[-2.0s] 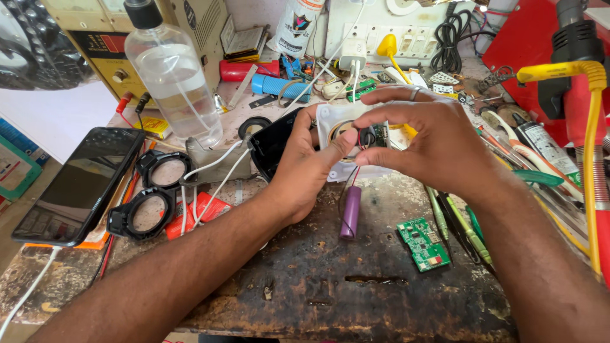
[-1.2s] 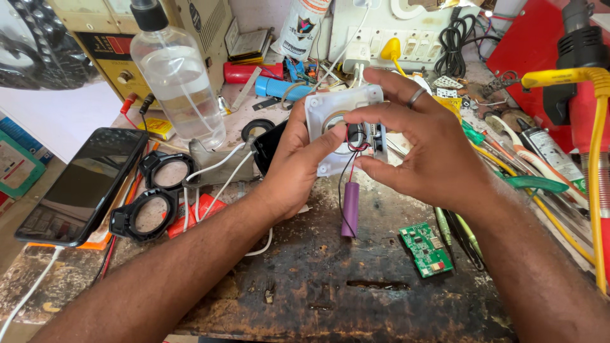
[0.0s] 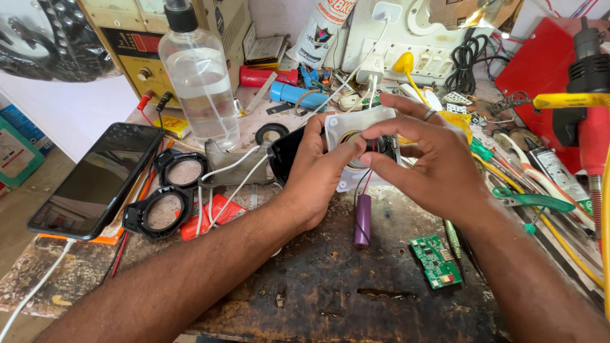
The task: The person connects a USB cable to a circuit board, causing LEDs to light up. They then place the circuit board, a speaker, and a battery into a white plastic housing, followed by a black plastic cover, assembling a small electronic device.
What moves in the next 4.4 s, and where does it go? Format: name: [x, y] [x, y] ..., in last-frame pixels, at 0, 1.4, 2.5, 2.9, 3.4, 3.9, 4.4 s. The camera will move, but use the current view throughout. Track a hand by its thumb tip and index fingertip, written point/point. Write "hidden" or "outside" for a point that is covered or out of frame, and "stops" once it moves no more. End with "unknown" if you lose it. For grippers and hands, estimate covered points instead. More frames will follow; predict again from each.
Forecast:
white plastic housing: [360, 148] [370, 151] [370, 155] [373, 154] [370, 152] stops
small green circuit board with wires: [389, 145] [400, 150] [398, 155] [400, 150] [397, 149] stops
left hand: [359, 144]/[346, 120] [350, 134]/[353, 120] stops
right hand: [367, 161]/[367, 134] [371, 170]/[386, 134] [368, 183]/[374, 133] [365, 186]/[384, 128] [359, 178]/[394, 132] [363, 180]/[376, 132] [367, 182]/[377, 137]

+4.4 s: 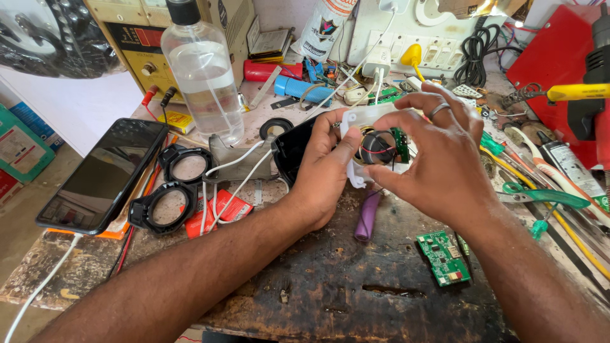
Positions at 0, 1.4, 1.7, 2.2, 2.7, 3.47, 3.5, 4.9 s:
small round speaker: [377, 147] [374, 153] [379, 153] [379, 156] [376, 152] [377, 157] [377, 158] [364, 138]
small green circuit board with wires: [400, 145] [400, 156] [404, 151] [406, 157] [404, 154] [407, 159] [407, 160] [388, 123]
left hand: [354, 131]/[354, 116] [354, 129]/[362, 120] [369, 140]/[360, 124] [383, 159]/[362, 121] [376, 159]/[360, 116] [374, 159]/[365, 123] [374, 159]/[365, 122] [341, 119]/[343, 104]
right hand: [372, 178]/[382, 131] [390, 160]/[388, 129] [382, 171]/[388, 133] [406, 150]/[404, 124] [402, 148]/[402, 124] [403, 151]/[388, 131] [403, 150]/[387, 132] [358, 183]/[392, 99]

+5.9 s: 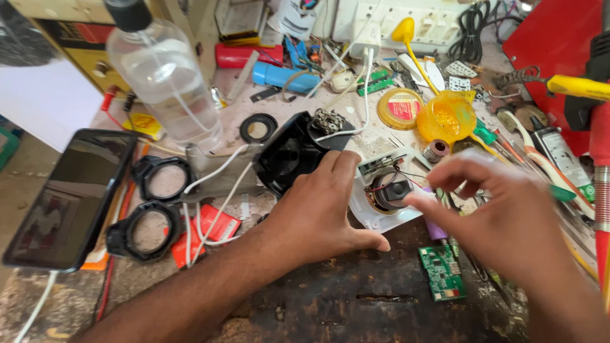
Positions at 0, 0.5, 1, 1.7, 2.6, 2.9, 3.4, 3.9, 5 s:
white plastic housing: [386, 192] [384, 197] [385, 199] [381, 203] [377, 206] [381, 203] [383, 201] [383, 197] [380, 205]
small round speaker: [392, 191] [408, 194] [460, 215] [441, 207] [378, 189] [374, 190] [376, 190] [391, 200] [391, 200]
small green circuit board with wires: [381, 164] [373, 166] [364, 168] [356, 171] hidden hidden hidden hidden [381, 173]
left hand: [380, 251]/[354, 159] [390, 249]/[392, 158] [395, 257]/[387, 162] [399, 259]/[376, 168] [396, 248]/[354, 130] [393, 248]/[348, 132] [395, 249]/[349, 128] [387, 242]/[351, 130] [364, 248]/[387, 146]
right hand: [405, 209]/[432, 176] [394, 208]/[422, 176] [452, 196]/[466, 201] [486, 206]/[446, 185] [367, 208]/[394, 174] [382, 217]/[394, 169] [376, 221]/[397, 175] [392, 213]/[407, 172] [401, 188]/[403, 172]

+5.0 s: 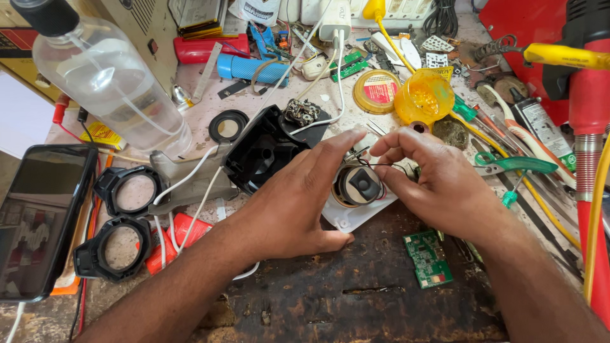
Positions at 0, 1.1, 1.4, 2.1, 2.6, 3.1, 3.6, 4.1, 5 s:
white plastic housing: [356, 194] [359, 198] [358, 200] [352, 208] [355, 209] [353, 217] [355, 227] [351, 229] [367, 235]
small round speaker: [359, 185] [359, 185] [359, 185] [359, 185] [359, 185] [359, 185] [359, 185] [359, 185] [365, 222]
purple cylindrical battery: [399, 192] [399, 192] [399, 192] [399, 192] [399, 192] [399, 192] [399, 192] [399, 192] [415, 200]
small green circuit board with wires: [355, 155] [355, 155] [341, 162] [346, 162] [349, 162] [350, 167] [346, 172] [344, 175] hidden
left hand: [345, 239]/[358, 130] [360, 258]/[358, 147] [348, 171]/[356, 153] [355, 171]/[349, 160] [349, 171]/[356, 148] [360, 179]/[358, 161] [352, 180]/[355, 172] [355, 180]/[354, 174] [362, 257]/[377, 196]
right hand: [379, 173]/[380, 155] [379, 181]/[377, 165] [373, 168]/[375, 155] [374, 169]/[369, 161] [379, 183]/[372, 175] [375, 190]/[373, 183] [383, 203]/[375, 187] [381, 204]/[371, 190] [411, 214]/[410, 191]

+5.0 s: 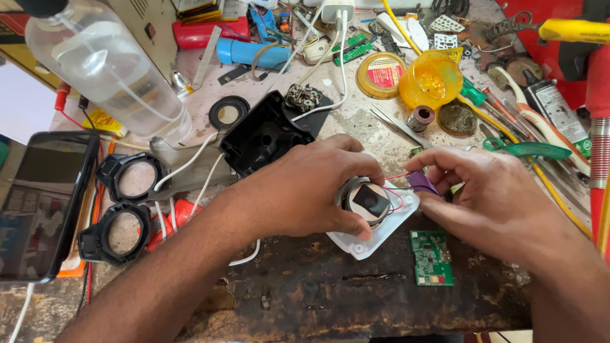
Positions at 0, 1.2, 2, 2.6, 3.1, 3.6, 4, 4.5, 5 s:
white plastic housing: [370, 217] [366, 235] [366, 232] [367, 234] [371, 228] [383, 206] [398, 188] [399, 177] [388, 185]
small round speaker: [366, 202] [368, 215] [371, 214] [375, 216] [379, 216] [398, 201] [397, 185] [399, 177] [389, 182]
purple cylindrical battery: [421, 184] [409, 232] [401, 237] [401, 226] [404, 231] [426, 217] [427, 206] [423, 194] [410, 202]
small green circuit board with wires: hidden [353, 197] [349, 194] [350, 196] [352, 198] [362, 196] [369, 164] [372, 160] [372, 156]
left hand: [364, 240]/[381, 178] [356, 240]/[381, 193] [350, 245]/[379, 190] [361, 242]/[376, 196] [344, 256]/[365, 137] [385, 173]/[385, 168] [406, 201]/[406, 150] [402, 189]/[391, 142] [390, 190]/[366, 141]
right hand: [417, 198]/[416, 175] [416, 210]/[409, 202] [401, 279]/[403, 205] [395, 263]/[412, 184] [382, 286]/[409, 188] [389, 266]/[440, 170] [391, 250]/[447, 154] [399, 226]/[449, 153] [392, 234]/[437, 159]

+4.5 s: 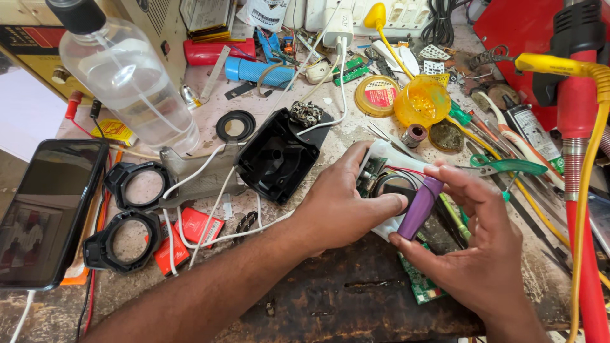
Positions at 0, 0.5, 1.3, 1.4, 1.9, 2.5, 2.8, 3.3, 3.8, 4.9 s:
white plastic housing: [396, 192] [386, 200] [374, 195] [373, 195] [372, 191] [370, 190] [368, 195] [370, 197] [371, 194] [386, 179]
small round speaker: [396, 192] [387, 198] [379, 195] [377, 195] [376, 191] [371, 186] [372, 189] [374, 193] [372, 191] [390, 175]
purple cylindrical battery: [420, 208] [410, 214] [403, 209] [400, 208] [400, 206] [394, 201] [396, 202] [399, 208] [396, 209] [414, 195]
small green circuit board with wires: [370, 176] [368, 173] [348, 180] [347, 180] [347, 175] [343, 171] [341, 174] [345, 179] [343, 175] [359, 160]
left hand: [400, 203]/[388, 160] [389, 204]/[364, 158] [381, 206]/[348, 155] [380, 204]/[351, 159] [379, 198]/[356, 156] [371, 185]/[360, 160] [373, 189]/[352, 157] [377, 196]/[346, 163] [386, 197]/[349, 158] [372, 183]/[364, 153]
right hand: [397, 239]/[443, 171] [390, 246]/[431, 176] [378, 239]/[426, 168] [376, 240]/[425, 167] [373, 242]/[425, 169] [380, 241]/[436, 160] [388, 243]/[436, 161] [379, 245]/[433, 161] [372, 253]/[429, 163] [377, 236]/[453, 149]

